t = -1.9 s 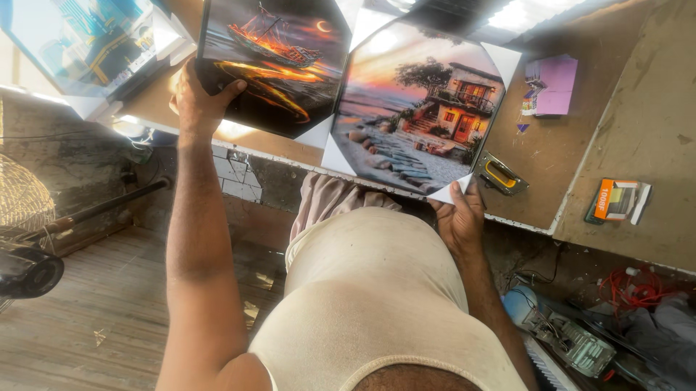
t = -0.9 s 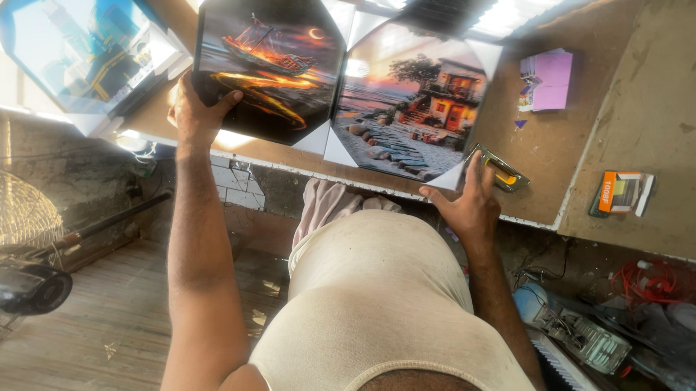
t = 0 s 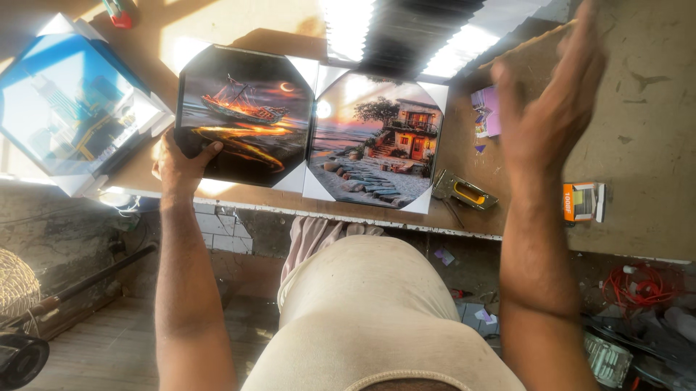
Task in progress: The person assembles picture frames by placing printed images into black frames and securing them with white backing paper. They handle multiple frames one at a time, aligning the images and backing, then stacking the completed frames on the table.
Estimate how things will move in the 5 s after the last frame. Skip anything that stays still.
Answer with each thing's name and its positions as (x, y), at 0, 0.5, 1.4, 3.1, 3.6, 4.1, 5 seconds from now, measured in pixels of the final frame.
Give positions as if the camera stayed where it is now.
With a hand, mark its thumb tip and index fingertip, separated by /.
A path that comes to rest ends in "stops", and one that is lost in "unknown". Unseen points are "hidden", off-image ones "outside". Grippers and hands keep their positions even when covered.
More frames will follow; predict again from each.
framed white and orange marble picture: hidden hidden (288, 79) (277, 138) (249, 127) (222, 127) (222, 127)
framed sunset tree picture: hidden hidden hidden hidden hidden (501, 107) (373, 147)
left hand: (221, 147)/(180, 127) (221, 150)/(185, 133) (146, 164)/(151, 125) (242, 186)/(179, 145) (225, 169)/(182, 142) (202, 164)/(156, 133) (202, 163)/(161, 131)
right hand: (497, 82)/(574, 33) outside (375, 185)/(394, 139) unknown

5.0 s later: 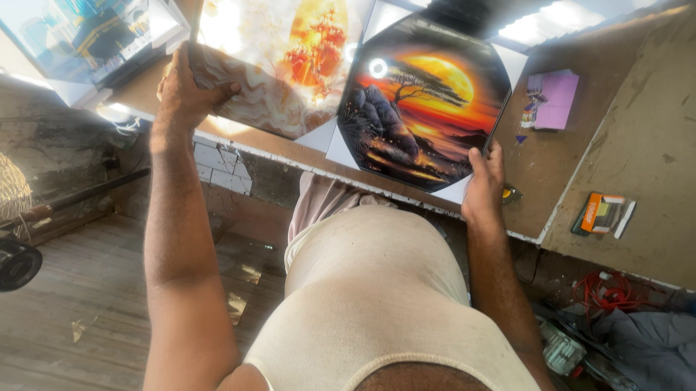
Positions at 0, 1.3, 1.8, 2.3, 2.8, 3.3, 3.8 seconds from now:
framed sunset tree picture: (426, 105) (498, 119) stops
framed multicolored horses picture: hidden hidden outside outside (314, 78) (347, 81) (349, 72)
left hand: (241, 94)/(200, 50) (332, 162)/(335, 123) (335, 166)/(337, 124) (318, 144)/(313, 95) (214, 97)/(217, 81) (250, 90)/(253, 77) (254, 81)/(255, 68)
right hand: (474, 153)/(482, 132) outside outside outside (364, 165)/(375, 135) (366, 194)/(393, 131) (377, 181)/(390, 138)

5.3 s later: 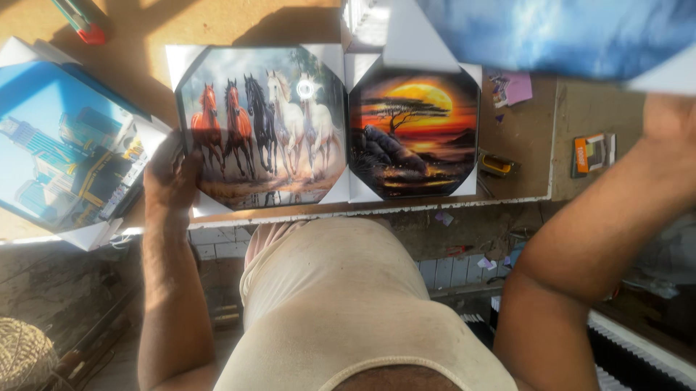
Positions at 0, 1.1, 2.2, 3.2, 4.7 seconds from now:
framed blue picture of white horses: hidden (431, 145) (422, 143) (411, 155) (411, 155)
left hand: (195, 151)/(193, 131) (208, 145)/(196, 118) (214, 152)/(202, 129) (177, 134)/(198, 136) (83, 251)/(92, 210)

